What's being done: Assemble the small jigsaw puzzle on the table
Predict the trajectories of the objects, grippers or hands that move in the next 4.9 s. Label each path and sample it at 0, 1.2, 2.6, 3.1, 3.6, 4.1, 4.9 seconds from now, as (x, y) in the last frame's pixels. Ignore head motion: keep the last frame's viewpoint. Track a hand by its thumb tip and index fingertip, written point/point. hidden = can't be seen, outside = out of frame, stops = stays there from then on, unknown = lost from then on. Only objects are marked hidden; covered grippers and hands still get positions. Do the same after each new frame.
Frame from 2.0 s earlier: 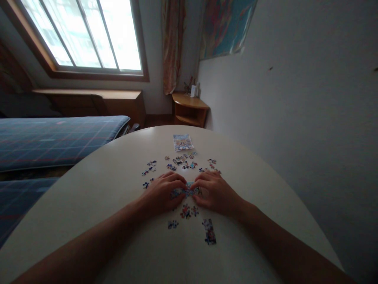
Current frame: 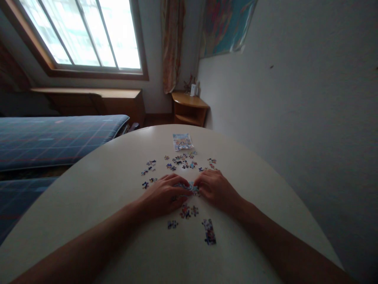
left hand: (184, 197)/(194, 196) (186, 196)/(192, 198) (185, 198)/(188, 200) (186, 198)/(189, 200) (186, 200)/(193, 200) (186, 200)/(192, 201) (177, 181)/(182, 179)
right hand: (201, 186)/(195, 187) (195, 190)/(192, 186) (194, 191)/(191, 188) (194, 190)/(191, 188) (194, 191)/(192, 188) (194, 190)/(192, 187) (199, 177)/(197, 177)

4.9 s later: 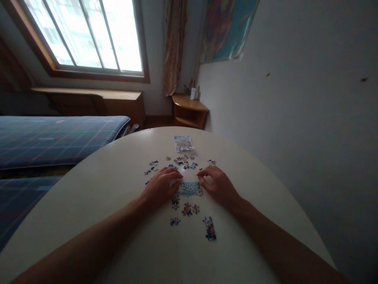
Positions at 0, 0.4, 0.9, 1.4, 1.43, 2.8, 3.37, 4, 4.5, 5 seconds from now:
blue and white jigsaw piece: (195, 155) (195, 155) (195, 154) (204, 161) (204, 161) (186, 177) (186, 177) (185, 181) stops
right hand: (200, 177)/(198, 177) (205, 162)/(202, 159) (199, 156)/(195, 153) (203, 164)/(204, 162) (203, 164)/(204, 162) (189, 178)/(187, 173) (188, 180)/(186, 174) (189, 186)/(183, 179) stops

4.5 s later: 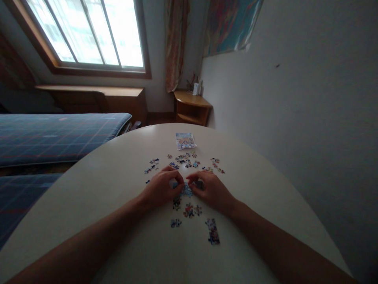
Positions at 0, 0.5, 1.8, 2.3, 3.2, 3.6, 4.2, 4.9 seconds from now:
left hand: (181, 185)/(183, 184) (181, 180)/(182, 181) (181, 180)/(183, 181) (180, 184)/(184, 184) (180, 186)/(184, 186) (181, 186)/(183, 187) (181, 187)/(183, 186) (176, 176)/(180, 175)

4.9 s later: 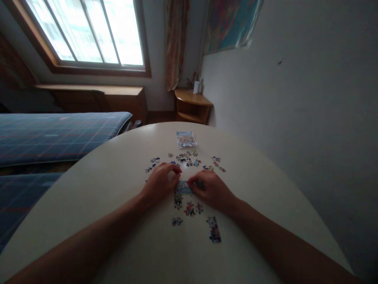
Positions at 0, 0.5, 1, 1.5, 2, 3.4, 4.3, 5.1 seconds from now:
left hand: (177, 174)/(181, 174) (181, 180)/(183, 178) (181, 180)/(183, 179) stops
right hand: (191, 185)/(188, 184) (188, 187)/(184, 186) (188, 190)/(184, 189) (189, 190)/(184, 189) (189, 191)/(185, 190) (188, 192)/(186, 191) stops

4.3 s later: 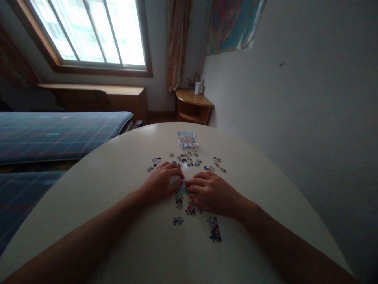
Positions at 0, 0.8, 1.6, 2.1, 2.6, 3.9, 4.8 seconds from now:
right hand: (191, 196)/(186, 192) (190, 195)/(185, 191) (190, 208)/(181, 208) (187, 226)/(177, 220) (191, 207)/(188, 207) (225, 154)/(221, 153) (226, 155)/(221, 153)

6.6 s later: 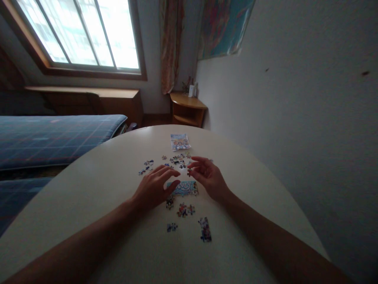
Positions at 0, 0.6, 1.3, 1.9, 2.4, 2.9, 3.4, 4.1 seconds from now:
reddish multicolored jigsaw piece: (190, 171) (184, 179) (182, 183) stops
left hand: (179, 180)/(179, 176) (181, 184)/(181, 183) (182, 186)/(181, 182) (181, 186)/(180, 181) (180, 186)/(184, 183) (180, 185)/(182, 185) (180, 186)/(182, 185) (180, 187)/(182, 189)
right hand: (190, 172)/(191, 159) (186, 182)/(185, 163) (186, 182)/(185, 164) (186, 186)/(184, 169) (186, 187)/(184, 170) (188, 184)/(184, 173) (188, 182)/(189, 182) (189, 183)/(189, 183)

